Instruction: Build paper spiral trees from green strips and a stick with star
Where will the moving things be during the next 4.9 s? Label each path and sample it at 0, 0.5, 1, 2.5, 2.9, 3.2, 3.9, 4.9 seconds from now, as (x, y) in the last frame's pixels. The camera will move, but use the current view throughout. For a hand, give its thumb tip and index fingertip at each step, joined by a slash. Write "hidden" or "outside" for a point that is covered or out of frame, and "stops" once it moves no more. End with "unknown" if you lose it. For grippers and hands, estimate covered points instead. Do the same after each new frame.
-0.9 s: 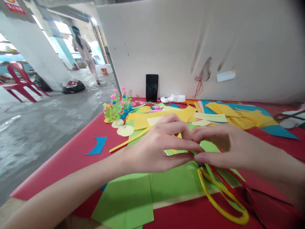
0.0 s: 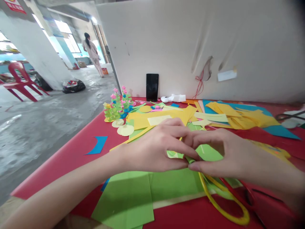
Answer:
green paper strip: (192, 162) (188, 150) (191, 162) (189, 151) (186, 147) (190, 143) (191, 149) (190, 156)
left hand: (192, 160)/(196, 161) (194, 149)/(191, 151) (192, 161)/(197, 164) (194, 152)/(190, 150) (196, 149)/(190, 146) (197, 149)/(194, 140) (195, 151)/(196, 149) (195, 159)/(195, 157)
right hand: (188, 165)/(191, 162) (188, 160)/(184, 152) (189, 164)/(190, 163) (190, 158)/(185, 152) (187, 153)/(183, 149) (189, 148)/(188, 147) (188, 154)/(188, 152) (189, 160)/(190, 157)

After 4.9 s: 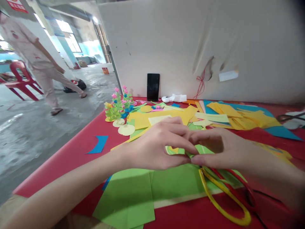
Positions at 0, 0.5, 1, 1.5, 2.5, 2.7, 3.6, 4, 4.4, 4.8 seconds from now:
green paper strip: (191, 156) (187, 145) (191, 154) (190, 155) (194, 157) (189, 146) (187, 145) (192, 150) (187, 143) (188, 142)
left hand: (196, 159)/(196, 158) (195, 148)/(192, 148) (197, 158)/(196, 157) (200, 160)/(197, 157) (198, 158)/(199, 155) (196, 152)/(195, 147) (195, 149)/(191, 147) (196, 155)/(201, 155) (193, 147)/(192, 146) (197, 148)/(199, 142)
right hand: (190, 160)/(191, 157) (188, 151)/(185, 148) (188, 159)/(188, 157) (189, 161)/(186, 158) (188, 155)/(187, 157) (189, 151)/(179, 147) (187, 148)/(182, 147) (188, 151)/(186, 153) (185, 149)/(181, 145) (186, 146)/(183, 143)

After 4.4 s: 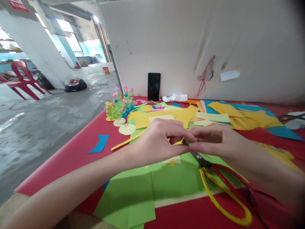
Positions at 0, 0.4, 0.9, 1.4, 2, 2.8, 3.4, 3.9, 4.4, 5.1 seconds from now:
green paper strip: (188, 143) (190, 141) (189, 144) (188, 145) (189, 147) (191, 149) (188, 145) (192, 151) (189, 147) (189, 143)
left hand: (194, 147)/(194, 146) (199, 147)/(200, 142) (193, 144)/(197, 144) (198, 151)/(193, 148) (199, 151)/(194, 149) (198, 154)/(195, 151) (191, 148)/(191, 146) (197, 154)/(200, 156) (199, 153)/(192, 149) (198, 149)/(197, 145)
right hand: (186, 149)/(182, 145) (187, 145)/(184, 142) (187, 150)/(187, 149) (188, 150)/(187, 151) (188, 151)/(187, 151) (189, 152)/(186, 152) (189, 149)/(184, 148) (189, 153)/(187, 153) (188, 152)/(187, 153) (192, 147)/(184, 144)

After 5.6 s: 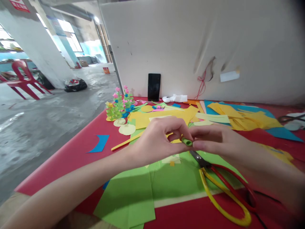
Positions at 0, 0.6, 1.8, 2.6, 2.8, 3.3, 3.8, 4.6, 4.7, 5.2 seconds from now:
green paper strip: (187, 142) (191, 154) (189, 145) (192, 140) (192, 140) (194, 141) (193, 139) (197, 137) stops
left hand: (192, 146)/(188, 143) (202, 160)/(200, 158) (200, 151)/(197, 146) (198, 145)/(201, 135) (198, 144)/(200, 135) (201, 149)/(199, 136) (199, 145)/(201, 137) (200, 143)/(204, 133) (200, 142)/(205, 132) (201, 144)/(199, 133)
right hand: (188, 144)/(180, 137) (191, 158)/(187, 158) (188, 152)/(187, 153) (190, 152)/(186, 143) (188, 149)/(186, 143) (192, 139)/(187, 136) (192, 142)/(188, 138) (195, 139)/(185, 132) (195, 140)/(186, 133) (197, 132)/(191, 130)

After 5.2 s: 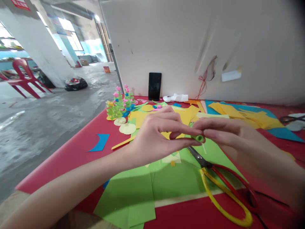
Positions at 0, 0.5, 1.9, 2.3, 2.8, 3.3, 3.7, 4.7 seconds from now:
green paper strip: (199, 138) (197, 141) (200, 129) (177, 164) (177, 164) (176, 165) (182, 156) (199, 136)
left hand: (203, 144)/(201, 133) (202, 146)/(198, 139) (202, 143)/(196, 139) (199, 141)/(196, 139) (201, 139)/(194, 138) (201, 139)/(194, 139) (197, 137)/(194, 137) (209, 144)/(202, 132)
right hand: (199, 132)/(193, 130) (197, 134)/(191, 135) (200, 127)/(193, 124) (195, 129)/(190, 127) (184, 168)/(177, 158) (184, 165)/(181, 167) (189, 159)/(187, 162) (204, 147)/(208, 144)

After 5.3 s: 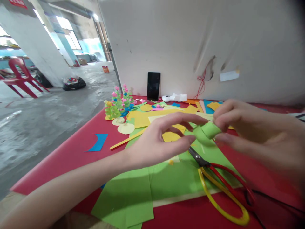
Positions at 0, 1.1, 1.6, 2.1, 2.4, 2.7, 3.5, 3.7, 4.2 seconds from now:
green paper strip: (206, 132) (197, 134) (192, 138) (194, 139) (196, 139) (202, 144) (196, 129) (199, 133) (200, 138)
left hand: (196, 139)/(210, 125) (189, 135)/(212, 129) (195, 141)/(204, 133) (197, 139)/(211, 136) (198, 139)/(210, 131) (190, 134)/(214, 136) (203, 141)/(202, 140) (203, 144)/(201, 143) (208, 149)/(197, 144)
right hand: (215, 136)/(216, 134) (204, 140)/(200, 133) (208, 142)/(207, 139) (212, 139)/(214, 137) (215, 134)/(213, 133) (222, 125)/(222, 125) unknown

